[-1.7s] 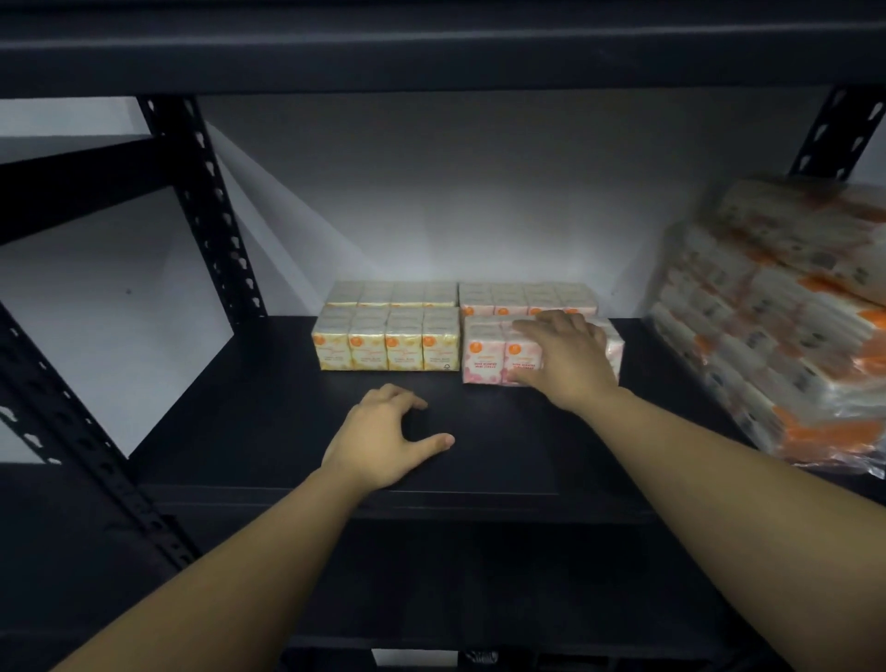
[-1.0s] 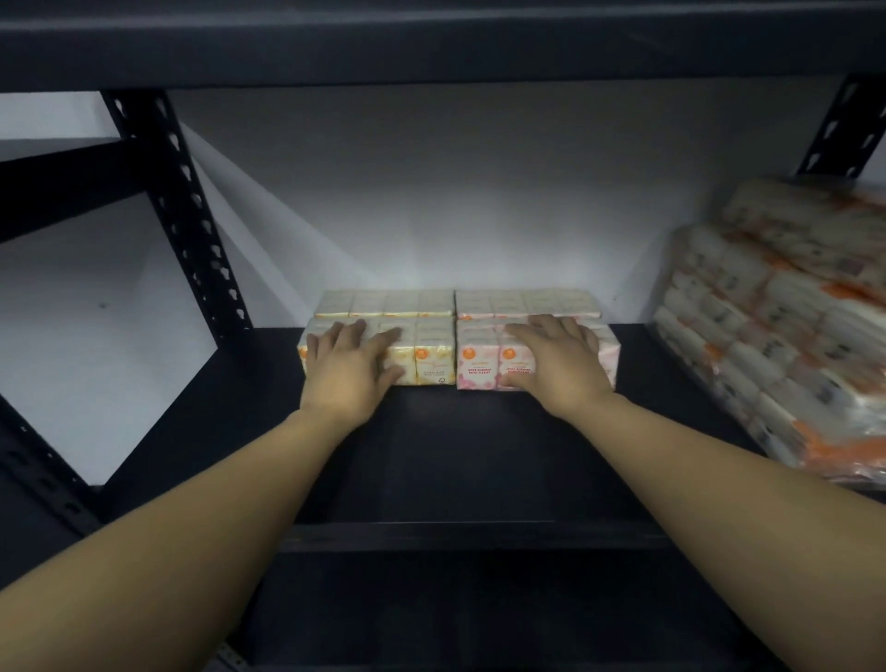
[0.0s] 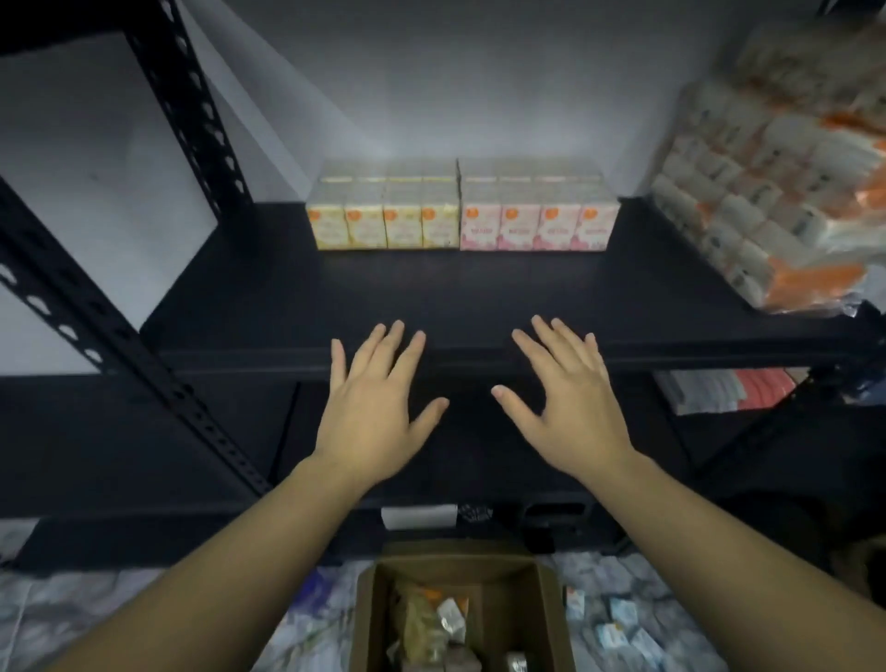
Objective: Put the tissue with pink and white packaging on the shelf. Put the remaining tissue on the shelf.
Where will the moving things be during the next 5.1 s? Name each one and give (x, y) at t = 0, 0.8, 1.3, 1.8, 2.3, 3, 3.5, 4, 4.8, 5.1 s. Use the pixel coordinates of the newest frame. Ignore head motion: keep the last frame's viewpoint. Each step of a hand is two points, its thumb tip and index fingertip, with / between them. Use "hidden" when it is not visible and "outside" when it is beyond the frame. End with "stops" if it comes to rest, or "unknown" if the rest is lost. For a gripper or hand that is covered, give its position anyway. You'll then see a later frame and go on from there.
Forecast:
yellow tissue multipack: (419, 626) (419, 626) (422, 619) (431, 617) (483, 625) (485, 619) (533, 602) (672, 515) (583, 294) (629, 271)
pink tissue multipack: (460, 660) (460, 660) (460, 660) (449, 659) (440, 659) (438, 640) (421, 588) (415, 461) (416, 288) (498, 274)
left hand: (445, 394)/(418, 327) (427, 639)/(406, 621) (436, 610)/(402, 597) (441, 640)/(420, 601) outside/(432, 650) (421, 670)/(415, 634) (397, 653)/(381, 595) (394, 555)/(347, 467) (377, 328)/(369, 261) (464, 300)/(463, 234)
right hand: (499, 386)/(516, 332) (490, 655)/(502, 630) (447, 653)/(457, 645) (448, 656)/(454, 631) (476, 624)/(489, 607) (476, 627)/(492, 587) (514, 606)/(543, 523) (620, 527)/(655, 397) (555, 320)/(605, 203) (594, 297)/(653, 184)

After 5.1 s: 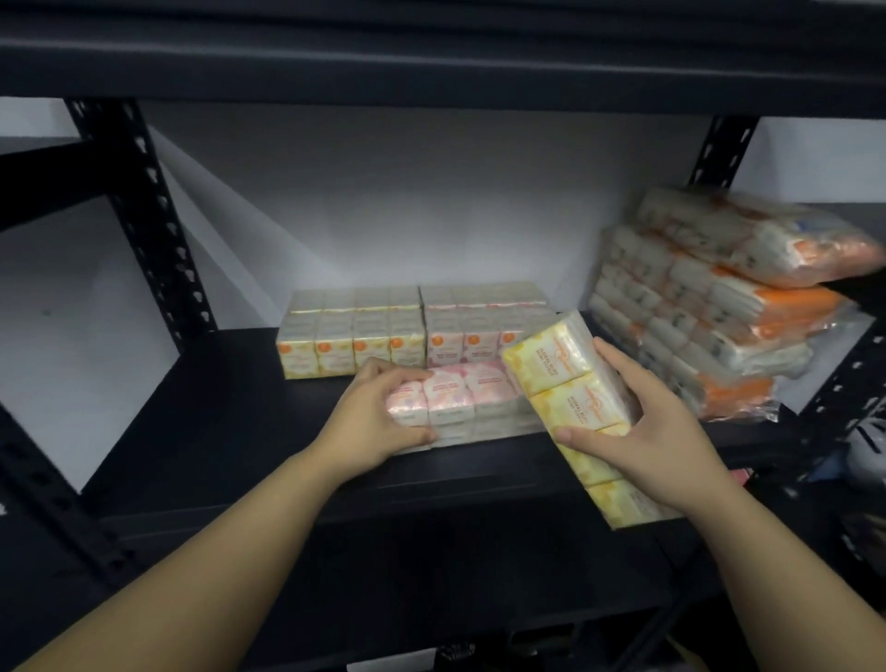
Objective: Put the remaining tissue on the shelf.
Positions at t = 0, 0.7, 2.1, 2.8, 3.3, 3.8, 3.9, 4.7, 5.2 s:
yellow tissue multipack: (588, 420) (467, 379) (310, 433) (324, 416) (344, 381) (348, 378) stops
pink tissue multipack: (467, 403) (525, 386) (525, 386) (525, 386) (532, 393) (534, 394) (532, 394) (549, 419) (553, 411)
left hand: (438, 437)/(433, 373) (375, 313)/(395, 309) (291, 445)/(286, 415) (352, 428)/(321, 371) (390, 380)/(349, 347) (426, 383)/(398, 350) (451, 381)/(430, 355) (495, 375)/(482, 391) (436, 386)/(419, 353)
right hand: (560, 438)/(595, 336) (455, 395)/(458, 299) (303, 436)/(311, 380) (424, 357)/(431, 346) (485, 384)/(486, 359) (494, 388)/(498, 349) (506, 387)/(508, 349) (595, 367)/(595, 370) (502, 434)/(499, 373)

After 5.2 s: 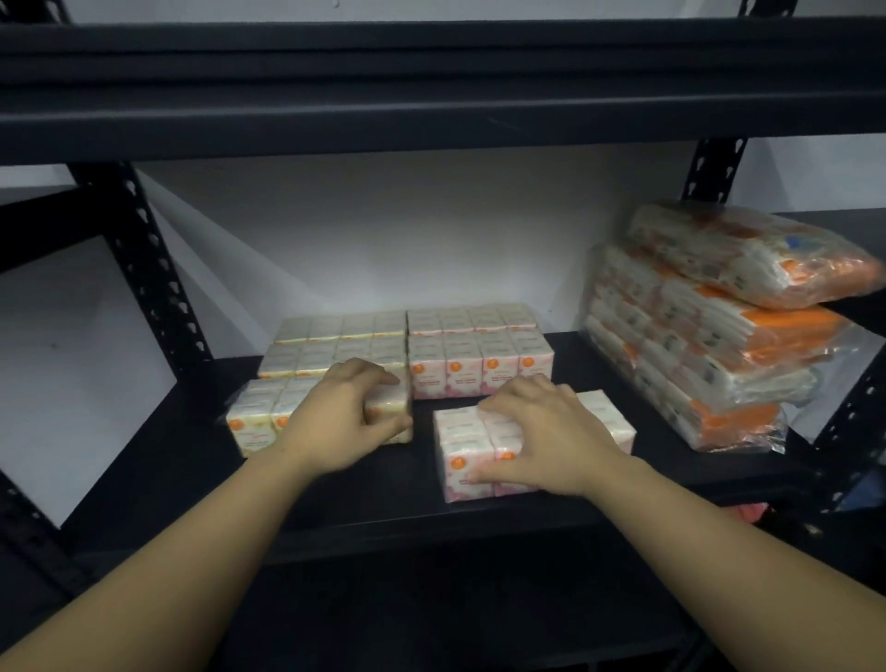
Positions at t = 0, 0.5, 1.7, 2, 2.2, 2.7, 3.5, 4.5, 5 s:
pink tissue multipack: (533, 443) (500, 400) (504, 393) (497, 393) (493, 381) stops
left hand: (409, 418)/(396, 383) (362, 418)/(367, 376) (383, 415)/(371, 351) (385, 432)/(356, 358) (400, 505)/(364, 430) outside outside outside outside
right hand: (470, 471)/(476, 403) (439, 416)/(449, 369) (426, 413)/(447, 346) (417, 420)/(444, 348) (434, 488)/(454, 427) outside/(511, 668) outside outside outside

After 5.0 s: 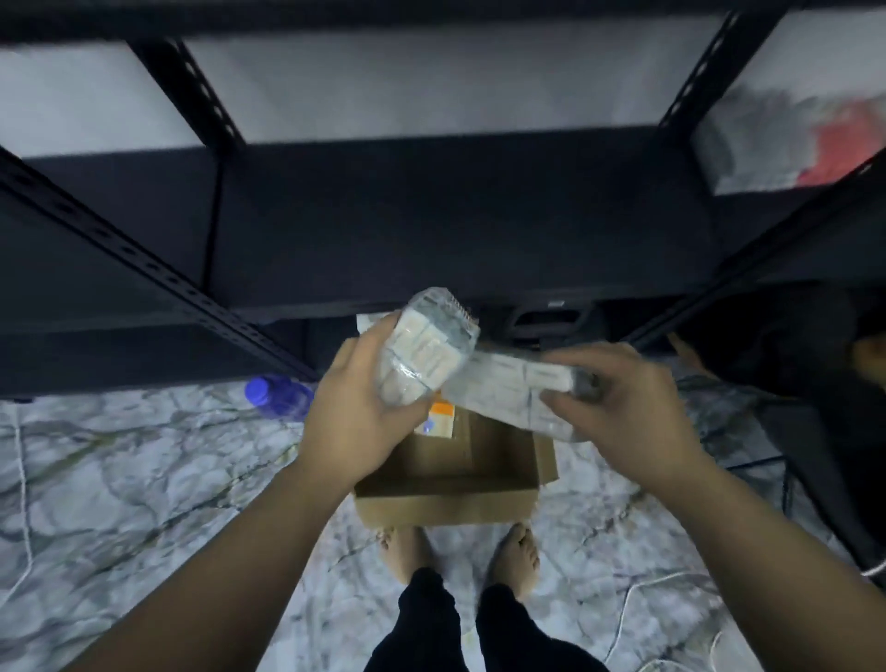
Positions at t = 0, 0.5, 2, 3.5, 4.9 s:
blue and white tissue multipack: (419, 353) (392, 143) outside outside outside
left hand: (428, 400)/(401, 318) (429, 244)/outside outside outside outside
right hand: (543, 398)/(541, 362) (829, 174)/outside outside outside outside

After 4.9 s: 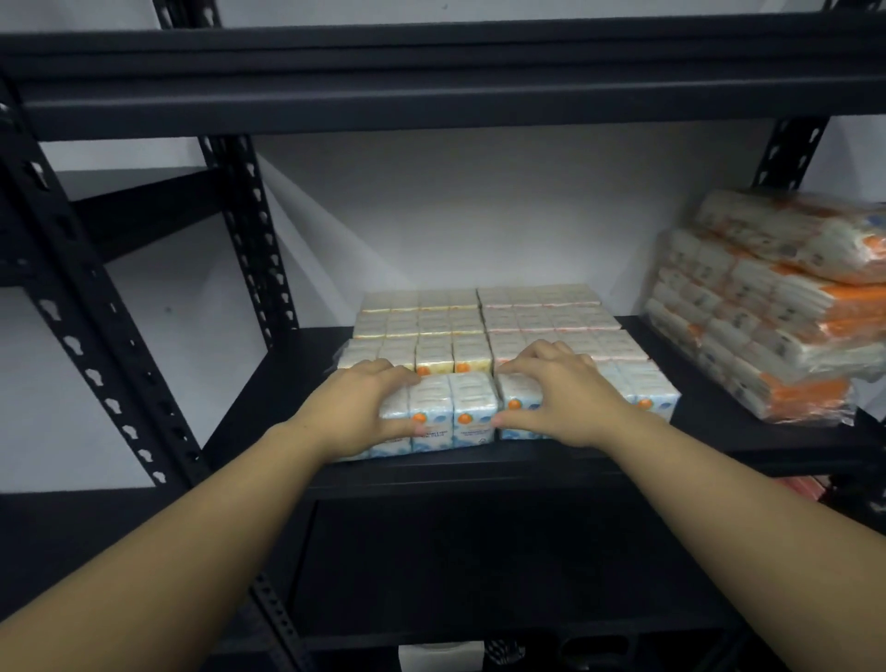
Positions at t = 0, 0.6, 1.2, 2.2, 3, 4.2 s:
yellow tissue multipack: (414, 356) (414, 356) (414, 356) (414, 356) (425, 351) (470, 350)
pink tissue multipack: (568, 346) (568, 346) (568, 346) (568, 346) (568, 342) (616, 342)
blue and white tissue multipack: (413, 416) (412, 403) (417, 403) (415, 403) (423, 402) (476, 398)
blue and white tissue multipack: (587, 399) (585, 400) (583, 399) (582, 395) (588, 394) (643, 391)
left hand: (428, 424)/(418, 375) (442, 410)/(438, 359) (483, 425)/(454, 341) (456, 418)/(425, 332) (430, 405)/(398, 342) (448, 344)/(407, 303)
right hand: (492, 418)/(498, 364) (521, 410)/(527, 361) (537, 437)/(531, 337) (519, 415)/(525, 337) (475, 398)/(487, 339) (528, 345)/(544, 312)

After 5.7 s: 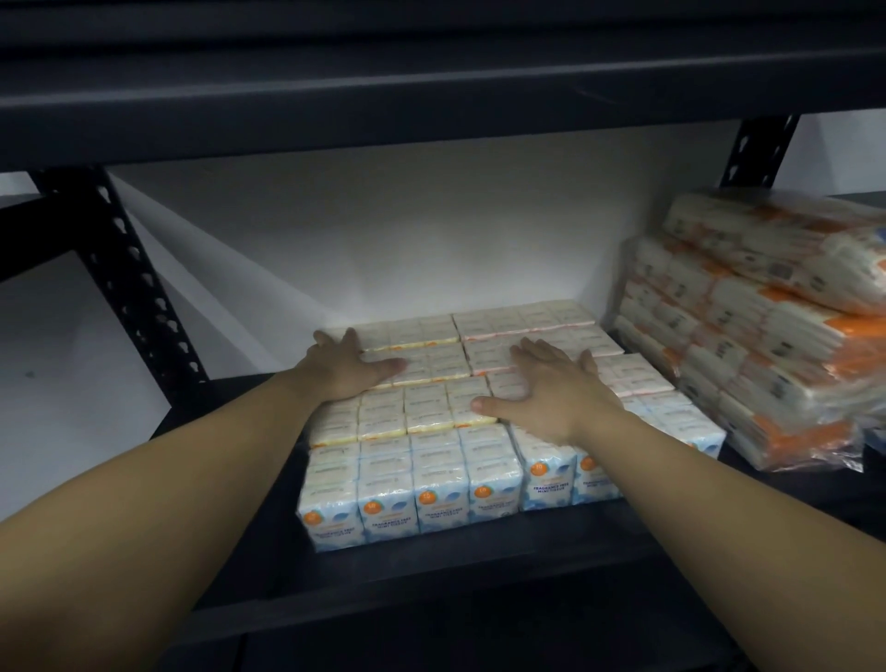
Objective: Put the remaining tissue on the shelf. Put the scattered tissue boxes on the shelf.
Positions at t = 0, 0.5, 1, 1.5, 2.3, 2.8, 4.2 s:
left hand: (408, 361)/(358, 343) (420, 359)/(364, 341) (422, 358)/(366, 330) (478, 439)/(444, 374) (472, 487)/(447, 416) (488, 502)/(439, 417) outside
right hand: (475, 399)/(511, 343) (474, 399)/(511, 344) (474, 399)/(509, 345) (485, 376)/(510, 344) (544, 483)/(546, 402) (551, 501)/(555, 398) outside

